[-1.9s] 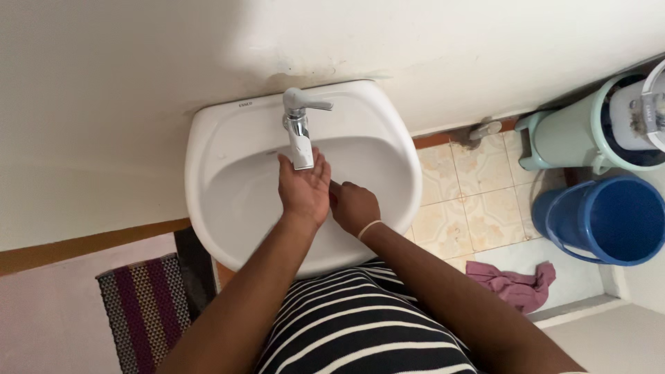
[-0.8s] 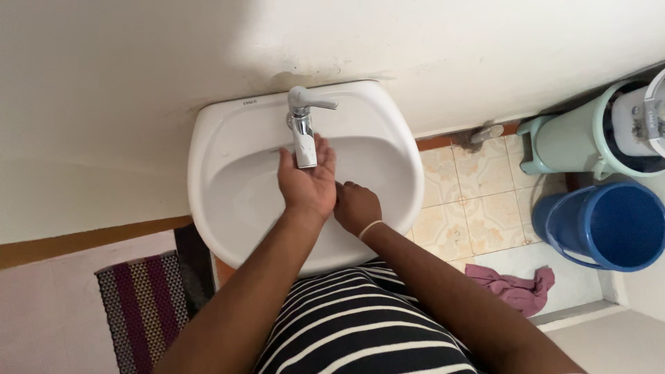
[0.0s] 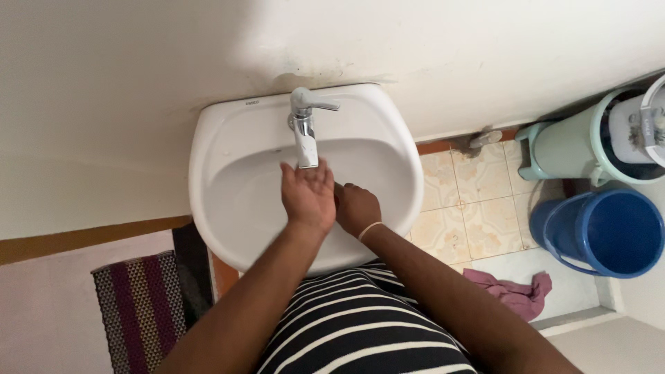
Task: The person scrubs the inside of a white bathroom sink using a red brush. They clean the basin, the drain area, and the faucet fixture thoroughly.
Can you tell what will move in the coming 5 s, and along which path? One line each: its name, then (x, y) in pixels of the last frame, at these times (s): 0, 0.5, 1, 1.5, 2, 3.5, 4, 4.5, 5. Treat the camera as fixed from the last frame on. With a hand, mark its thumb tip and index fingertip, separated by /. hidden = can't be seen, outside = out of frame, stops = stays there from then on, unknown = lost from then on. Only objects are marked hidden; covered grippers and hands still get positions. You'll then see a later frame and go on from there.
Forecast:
red scrub brush: hidden hidden hidden hidden (338, 201) (337, 198) (333, 195) (334, 196) (342, 180)
left hand: (281, 165)/(309, 156) (280, 161)/(310, 146) (274, 160)/(299, 144) (281, 157)/(309, 143) (281, 164)/(302, 148) (294, 156)/(309, 163) (298, 138)/(323, 138) (302, 139)/(325, 160) (308, 145)/(327, 174)
right hand: (334, 199)/(333, 194) (336, 201)/(334, 194) (338, 199)/(335, 194) (338, 202)/(335, 196) (337, 201)/(334, 195) (333, 199)/(331, 183) (333, 201)/(332, 188) (332, 201)/(332, 191) (337, 186)/(338, 171)

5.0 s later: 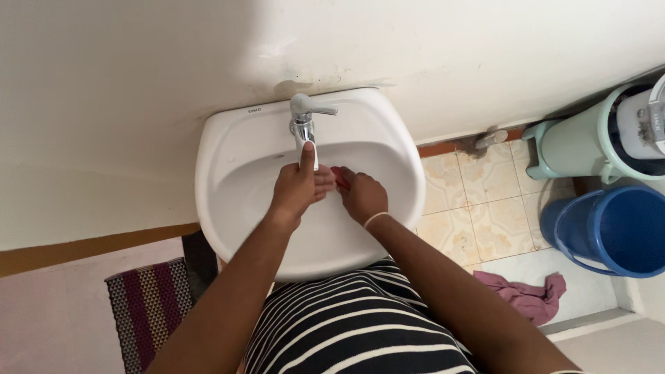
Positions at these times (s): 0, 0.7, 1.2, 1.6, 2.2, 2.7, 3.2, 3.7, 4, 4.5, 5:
red scrub brush: (343, 181) (336, 198) (338, 202) (338, 204) (335, 200) stops
left hand: (307, 147)/(327, 175) (302, 145)/(319, 139) (276, 147)/(317, 144) (299, 143)/(321, 142) (259, 166)/(286, 151) (267, 171)/(294, 160) (284, 159)/(299, 154) (299, 174)/(316, 169) (300, 161)/(313, 163) (254, 133)/(269, 120) (292, 175)/(308, 171)
right hand: (338, 187)/(338, 173) (332, 201)/(330, 195) (335, 203)/(336, 201) (335, 201)/(335, 197) (331, 202)/(331, 194) (333, 202)/(329, 191) (332, 203)/(328, 191) (333, 205)/(335, 198) (333, 203)/(333, 198) (335, 208)/(332, 192) (334, 206)/(328, 191)

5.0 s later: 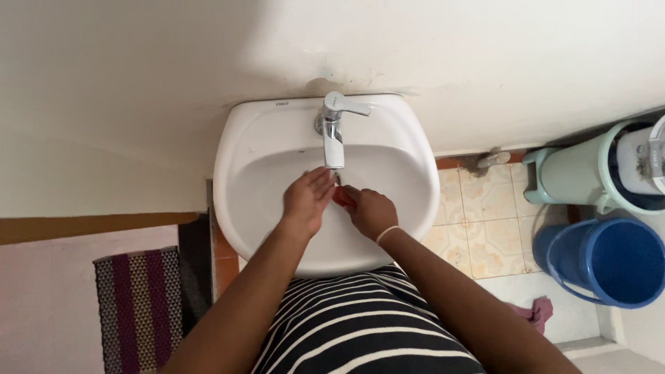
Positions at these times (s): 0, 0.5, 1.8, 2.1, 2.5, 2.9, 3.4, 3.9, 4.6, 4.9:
red scrub brush: (349, 199) (351, 203) (346, 200) (350, 202) (349, 203) (348, 203) (347, 204) (351, 181) (315, 196) (308, 191)
left hand: (308, 171)/(324, 169) (333, 162)/(338, 165) (324, 161)/(336, 163) (335, 160)/(339, 163) (346, 163)/(350, 172) (360, 155)/(366, 146) (316, 154)/(327, 160) (308, 192)/(324, 200) (265, 201)/(278, 203) (247, 196)/(261, 199)
right hand: (348, 206)/(342, 191) (347, 206)/(349, 201) (347, 205)/(346, 195) (348, 204)/(348, 200) (354, 211)/(358, 213) (351, 213)/(358, 211) (346, 208)/(345, 203) (344, 185)/(347, 167) (312, 200)/(308, 182) (298, 191)/(301, 179)

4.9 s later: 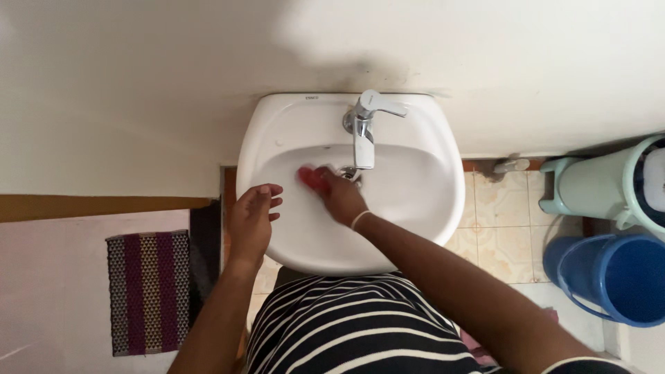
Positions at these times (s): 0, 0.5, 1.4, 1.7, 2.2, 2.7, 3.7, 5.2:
red scrub brush: (324, 186) (309, 203) (410, 173) (375, 221) (376, 211) (368, 203) (373, 190) (346, 161)
left hand: (266, 187)/(280, 191) (260, 179)/(276, 182) (349, 161)/(357, 164) (359, 165)/(362, 173) (349, 162)/(350, 164) (388, 130)/(388, 92) (316, 177)/(299, 141) (271, 207)/(261, 180)
right hand: (315, 185)/(318, 173) (296, 208)/(294, 199) (394, 181)/(387, 170) (374, 227)/(364, 214) (371, 217)/(365, 203) (362, 216)/(356, 196) (369, 194)/(370, 187) (330, 177)/(329, 173)

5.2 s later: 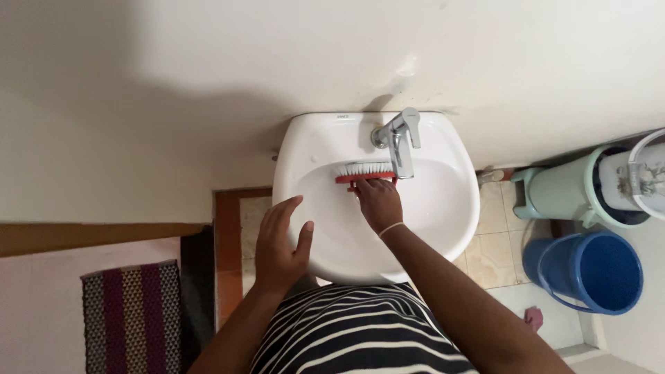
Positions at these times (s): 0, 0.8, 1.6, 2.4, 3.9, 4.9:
red scrub brush: (366, 175) (374, 175) (413, 175) (402, 232) (337, 232) (338, 211)
left hand: (311, 224)/(299, 198) (334, 221)/(327, 201) (334, 230)/(323, 211) (336, 224)/(322, 206) (316, 213)/(310, 198) (291, 211)/(287, 196)
right hand: (351, 191)/(349, 188) (369, 188)/(363, 183) (403, 177)/(406, 177) (391, 249)/(393, 238) (326, 241)/(333, 235) (326, 209)/(337, 209)

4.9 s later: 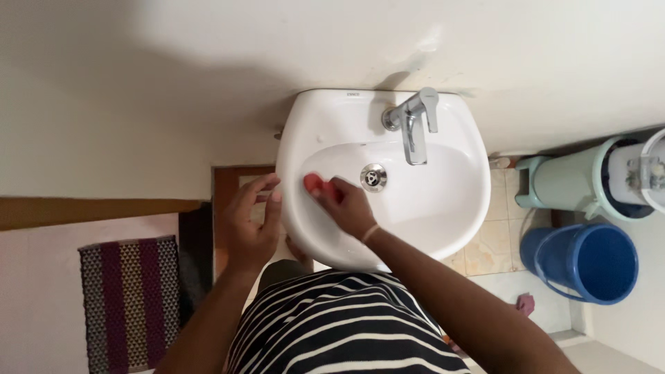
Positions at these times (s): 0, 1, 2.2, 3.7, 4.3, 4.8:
red scrub brush: (327, 196) (322, 203) (390, 213) (356, 186) (329, 186) (332, 220)
left hand: (278, 192)/(275, 176) (278, 196)/(275, 180) (282, 205)/(281, 190) (313, 213)/(307, 198) (317, 221)/(311, 204) (322, 206)/(317, 189)
right hand: (316, 193)/(327, 195) (308, 198)/(319, 200) (377, 212)/(378, 211) (358, 170)/(361, 173) (316, 197)/(319, 190) (330, 227)/(332, 220)

